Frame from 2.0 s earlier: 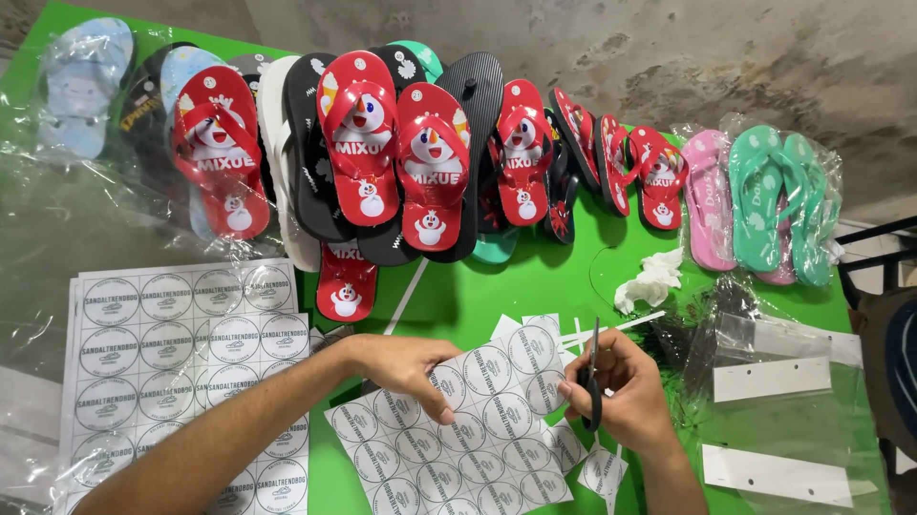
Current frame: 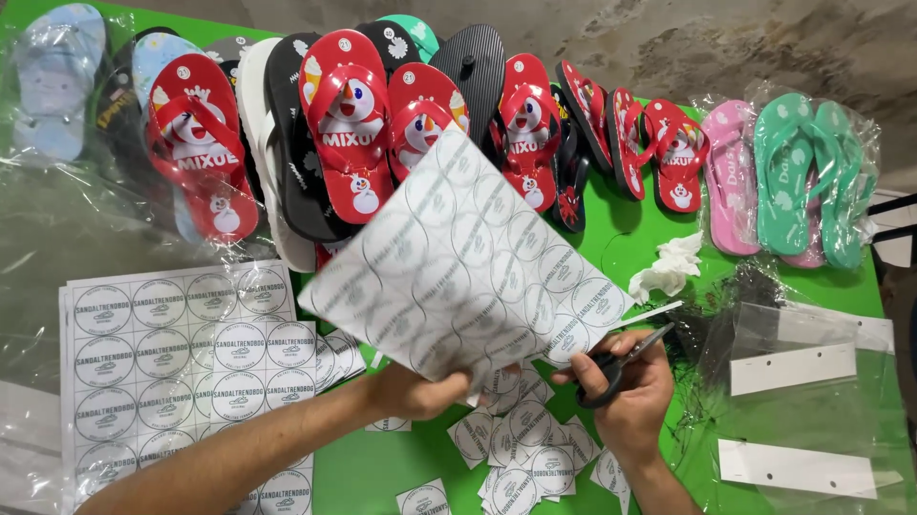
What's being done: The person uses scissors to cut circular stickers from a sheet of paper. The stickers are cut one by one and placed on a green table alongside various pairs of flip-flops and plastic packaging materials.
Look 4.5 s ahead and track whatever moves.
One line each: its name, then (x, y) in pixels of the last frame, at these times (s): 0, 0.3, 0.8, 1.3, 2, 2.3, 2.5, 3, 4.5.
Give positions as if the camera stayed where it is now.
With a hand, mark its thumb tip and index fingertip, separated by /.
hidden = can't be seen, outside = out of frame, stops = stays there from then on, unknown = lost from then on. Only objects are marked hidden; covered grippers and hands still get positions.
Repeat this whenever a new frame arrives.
black-handled scissors: (613, 368) (599, 372) (592, 389) (553, 433) (546, 400) (536, 409) (528, 409) (526, 407) (525, 401)
partly cut sheet of round stickers: (456, 265) (496, 243) (502, 244) (478, 260) (404, 241) (397, 235) (395, 233) (399, 241) (404, 241)
left hand: (474, 381)/(512, 353) (476, 347)/(474, 294) (511, 396)/(525, 357) (512, 379)/(520, 371) (494, 329)/(488, 363) (497, 337)/(506, 350) (499, 338)/(506, 350) (503, 348)/(502, 367) (503, 347)/(512, 365)
right hand: (580, 362)/(612, 353) (566, 366)/(598, 358) (557, 383)/(590, 374) (521, 421)/(547, 420) (515, 413)/(521, 390) (506, 424)/(515, 415) (498, 425)/(508, 418) (499, 423)/(506, 414) (499, 414)/(510, 416)

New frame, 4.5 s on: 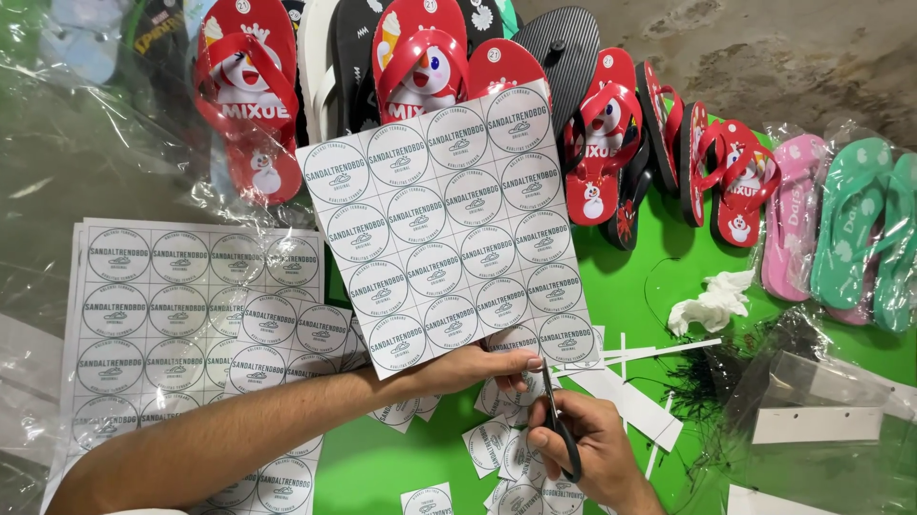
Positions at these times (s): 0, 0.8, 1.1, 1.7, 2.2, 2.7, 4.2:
partly cut sheet of round stickers: (447, 229) (447, 232) (451, 235) (456, 240) (460, 241) (463, 244) (472, 253)
left hand: (537, 360)/(540, 378) (536, 367)/(540, 385) (539, 372)/(536, 395) (542, 379)/(533, 402) (541, 382)/(537, 405) (541, 386)/(533, 416) (531, 341)/(543, 316)

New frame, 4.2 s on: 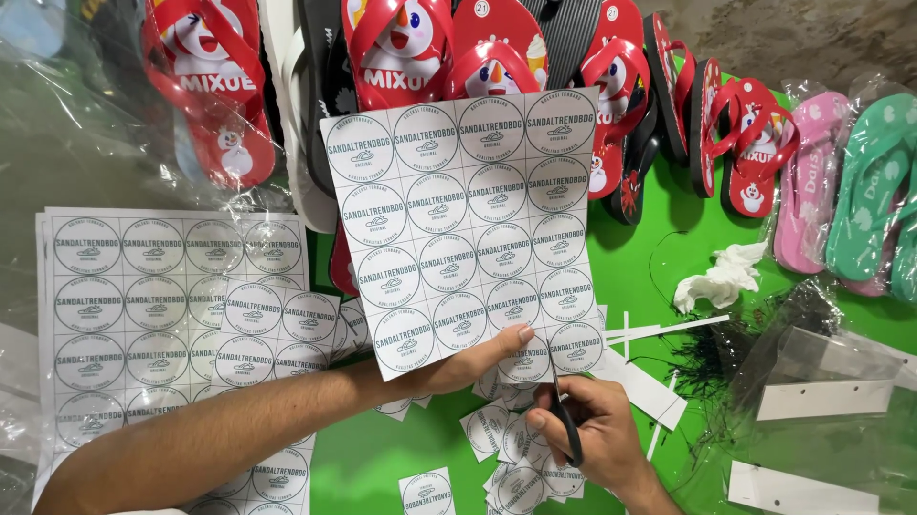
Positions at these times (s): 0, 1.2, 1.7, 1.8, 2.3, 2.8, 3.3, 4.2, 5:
black-handled scissors: (560, 409) (562, 410) (563, 414) (563, 414) (563, 414) (564, 415) (602, 415) (614, 402) (617, 373)
partly cut sheet of round stickers: (464, 233) (460, 231) (464, 230) (464, 230) (467, 231) (471, 229) (459, 226) (559, 257) (608, 248)
left hand: (529, 328)/(542, 298) (528, 332)/(542, 322) (533, 332)/(547, 301) (532, 334)/(547, 313) (535, 334)/(554, 307) (528, 329)/(545, 319) (514, 331)/(545, 339) (504, 369)/(507, 378) (520, 333)/(523, 323)
right hand: (526, 413)/(545, 418) (526, 415)/(536, 405) (531, 413)/(537, 368) (531, 412)/(537, 363) (530, 410)/(539, 366) (529, 416)/(543, 404) (566, 413)/(578, 406) (574, 391)/(600, 388) (583, 365)/(605, 359)

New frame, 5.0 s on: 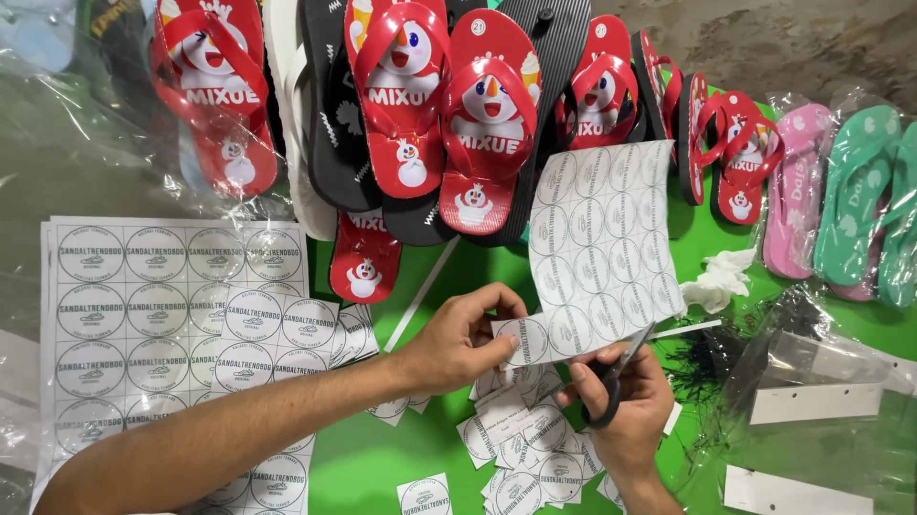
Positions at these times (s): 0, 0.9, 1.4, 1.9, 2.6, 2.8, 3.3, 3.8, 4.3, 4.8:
black-handled scissors: (612, 376) (561, 421) (556, 417) (551, 418) (547, 419) (546, 415) stops
partly cut sheet of round stickers: (602, 255) (596, 248) (597, 254) (594, 251) (595, 248) stops
left hand: (517, 337)/(519, 327) (520, 333)/(515, 308) (529, 358)/(527, 328) (530, 351)/(521, 330) (529, 344)/(517, 323) (529, 343)/(517, 322) stops
right hand: (579, 369)/(601, 363) (532, 429)/(542, 435) (523, 422)/(530, 430) (522, 420)/(530, 428) (513, 424)/(528, 427) (510, 421)/(527, 427) (512, 415)/(529, 420) stops

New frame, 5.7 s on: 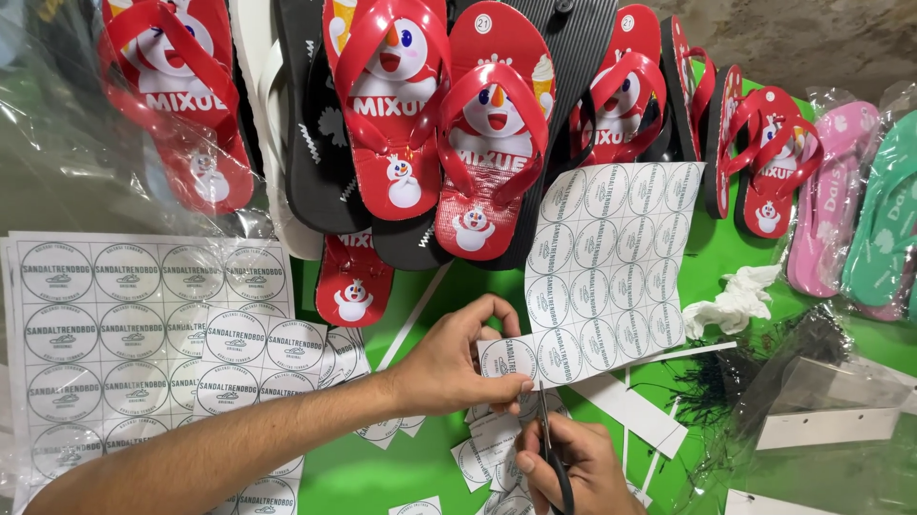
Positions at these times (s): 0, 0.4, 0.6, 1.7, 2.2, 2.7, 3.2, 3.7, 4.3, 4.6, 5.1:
left hand: (530, 386)/(512, 343) (529, 388)/(517, 339) (529, 389)/(518, 338) (531, 392)/(527, 342) (532, 394)/(528, 346) (532, 393)/(528, 345) (534, 397)/(528, 348) (535, 403)/(530, 351) (536, 408)/(531, 357) (537, 407)/(532, 357) (537, 389)/(530, 358)

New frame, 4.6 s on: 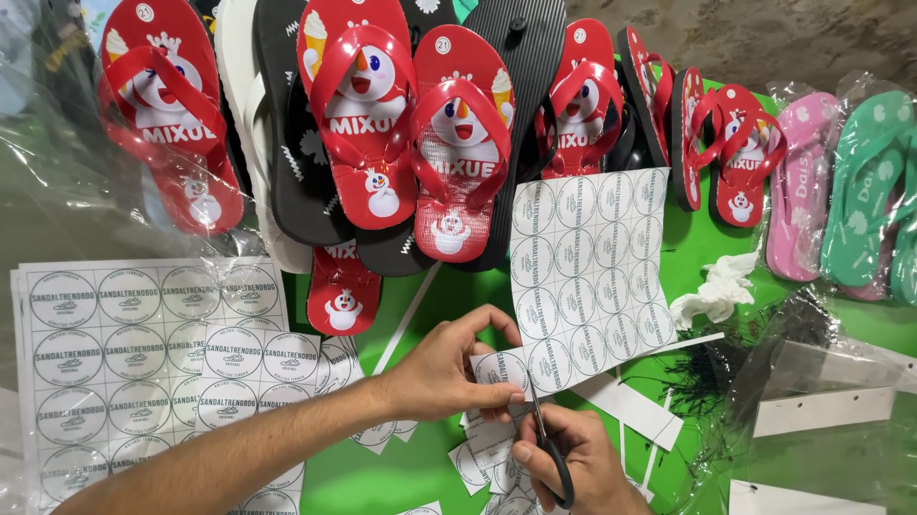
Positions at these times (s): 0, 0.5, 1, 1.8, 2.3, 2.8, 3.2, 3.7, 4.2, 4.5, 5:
left hand: (522, 399)/(515, 352) (521, 381)/(513, 352) (517, 363)/(505, 373) (518, 365)/(499, 375) (518, 366)/(500, 377) stops

